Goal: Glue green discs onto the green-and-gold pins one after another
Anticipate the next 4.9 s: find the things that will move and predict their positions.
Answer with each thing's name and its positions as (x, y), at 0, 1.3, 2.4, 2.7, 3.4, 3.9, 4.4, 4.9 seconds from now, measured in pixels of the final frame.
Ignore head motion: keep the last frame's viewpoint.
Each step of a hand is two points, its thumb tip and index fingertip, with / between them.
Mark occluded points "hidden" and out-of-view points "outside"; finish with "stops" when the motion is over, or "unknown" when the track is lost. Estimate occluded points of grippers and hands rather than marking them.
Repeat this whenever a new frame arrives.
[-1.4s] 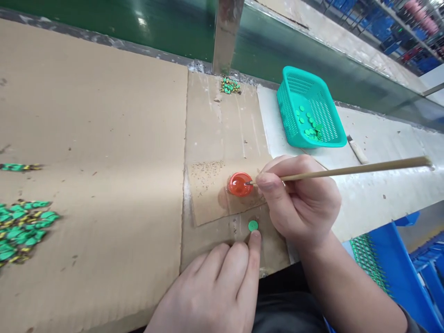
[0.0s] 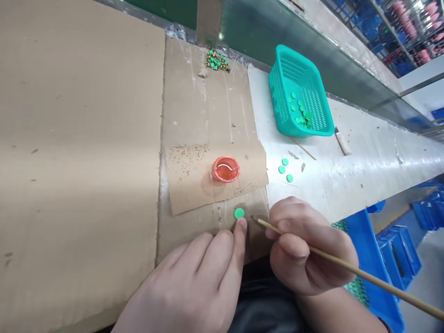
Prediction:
wooden glue applicator stick: (340, 263) (345, 227) (308, 139) (309, 138) (338, 249) (333, 241) (348, 251) (270, 223)
left hand: (230, 254)/(243, 225) (226, 254)/(242, 225) (223, 252)/(241, 223) (221, 254)/(242, 222) (228, 252)/(241, 225) (226, 253)/(240, 227) (221, 256)/(243, 224) (234, 259)/(243, 234)
right hand: (283, 238)/(269, 227) (295, 214)/(288, 217) (242, 147)/(248, 172) (243, 147)/(248, 171) (275, 226)/(268, 229) (271, 221)/(264, 222) (291, 225)/(294, 227) (252, 213)/(243, 225)

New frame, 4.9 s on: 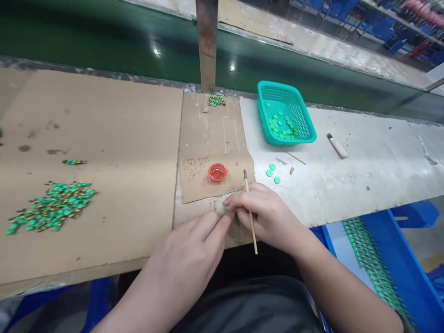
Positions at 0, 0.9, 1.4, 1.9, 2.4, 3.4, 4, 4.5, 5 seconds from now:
wooden glue applicator stick: (250, 213) (261, 236) (271, 250) (268, 242) (293, 193) (297, 204) (263, 197) (256, 203) (252, 199)
green-and-gold pin: hidden (238, 229) (253, 237) (240, 226) (235, 212) (237, 211) (245, 214) stops
left hand: (219, 234)/(231, 221) (247, 226)/(225, 219) (252, 238)/(245, 228) (240, 222)/(231, 222) (232, 214)/(231, 214) (233, 214)/(235, 213) (236, 214)/(239, 212) stops
right hand: (237, 205)/(229, 212) (262, 235)/(249, 219) (256, 236)/(253, 246) (259, 237)/(249, 225) (279, 202)/(296, 205) (287, 214)/(286, 216) (254, 212)/(253, 219) (251, 215)/(247, 221) (249, 211)/(251, 224)

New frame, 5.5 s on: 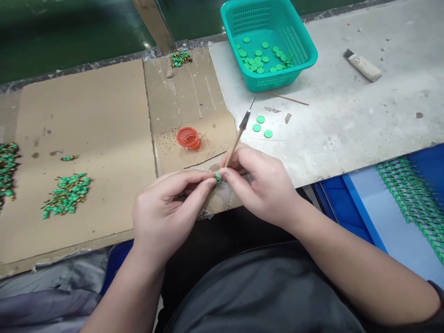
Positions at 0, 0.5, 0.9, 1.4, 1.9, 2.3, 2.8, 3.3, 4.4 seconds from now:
wooden glue applicator stick: (235, 143) (228, 156) (231, 142) (223, 134) (220, 135) (205, 135) (310, 125) (294, 147) (394, 169)
green disc: (219, 178) (219, 178) (219, 178) (219, 178) (215, 182) (211, 187) (206, 193) (203, 269) (335, 97)
green-and-gold pin: (216, 178) (217, 177) (217, 177) (218, 177) (211, 181) (206, 184) (198, 189) (191, 246) (325, 94)
left hand: (210, 179)/(215, 176) (210, 181)/(215, 177) (210, 180)/(215, 177) (211, 179)/(215, 176) (212, 179)/(214, 175) (211, 179)/(214, 177) (201, 187)/(192, 187) unknown
right hand: (223, 169)/(230, 180) (219, 173)/(221, 185) (220, 168)/(229, 182) (219, 166)/(229, 178) (217, 167)/(224, 178) (214, 169)/(223, 180) (266, 158)/(270, 168) (269, 166)/(269, 176) (378, 172)/(362, 181)

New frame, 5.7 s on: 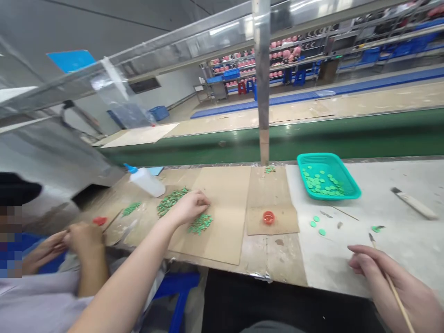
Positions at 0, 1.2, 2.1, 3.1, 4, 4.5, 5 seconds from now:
wooden glue applicator stick: (390, 282) (287, 261) (302, 276) (299, 207) (285, 203) (284, 202) (287, 246)
left hand: (208, 202)/(203, 200) (213, 230)/(211, 231) (269, 260)/(273, 266) (266, 259)/(273, 264) (262, 262)/(269, 266) stops
right hand: (348, 250)/(342, 249) (278, 245)/(279, 250) (274, 260)/(278, 273) (280, 205)/(273, 203) (265, 208)/(268, 214) (265, 207)/(268, 214) (279, 246)/(274, 238)

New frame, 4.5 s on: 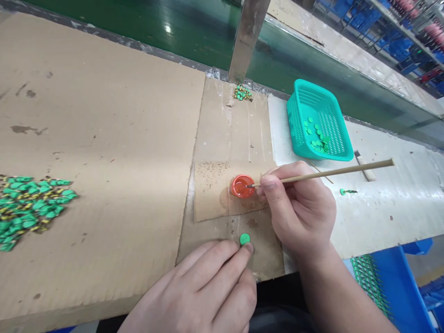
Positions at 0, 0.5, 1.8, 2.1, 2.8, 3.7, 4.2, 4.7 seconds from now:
wooden glue applicator stick: (318, 175) (335, 294) (316, 278) (317, 277) (322, 278) (314, 168) (353, 205) (339, 282)
left hand: (236, 286)/(246, 281) (241, 286)/(246, 280) (244, 295)/(252, 281) (245, 297)/(253, 280) (247, 291)/(249, 284) (238, 285)/(243, 285) (237, 288)/(244, 283) (245, 292)/(250, 280)
right hand: (259, 179)/(262, 193) (293, 272)/(286, 259) (266, 261)/(265, 260) (263, 260)/(262, 261) (283, 257)/(273, 256) (255, 173)/(261, 195) (283, 193)/(279, 210) (277, 252)/(269, 258)

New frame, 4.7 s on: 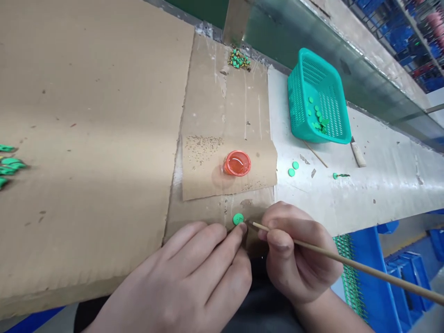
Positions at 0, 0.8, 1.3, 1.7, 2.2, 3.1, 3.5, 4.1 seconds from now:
wooden glue applicator stick: (336, 257) (363, 267) (266, 224) (279, 235) (345, 213) (343, 207) (348, 219) (333, 206)
green disc: (238, 219) (238, 219) (238, 219) (249, 222) (253, 221) stops
green-and-gold pin: hidden hidden hidden hidden (256, 232) (257, 221) (262, 225) (278, 238)
left hand: (236, 270)/(241, 259) (238, 272)/(240, 262) (239, 266)/(250, 265) (240, 278)/(249, 286) (263, 231)/(246, 228) (253, 218)/(254, 222) (258, 225)/(260, 229) (262, 225)/(266, 226)
right hand: (271, 230)/(263, 237) (304, 236)/(306, 232) (256, 222)/(245, 236) (267, 230)/(263, 241) (325, 224)/(346, 222) (332, 213)/(330, 208) (331, 231)/(332, 238) (297, 238)/(293, 247)

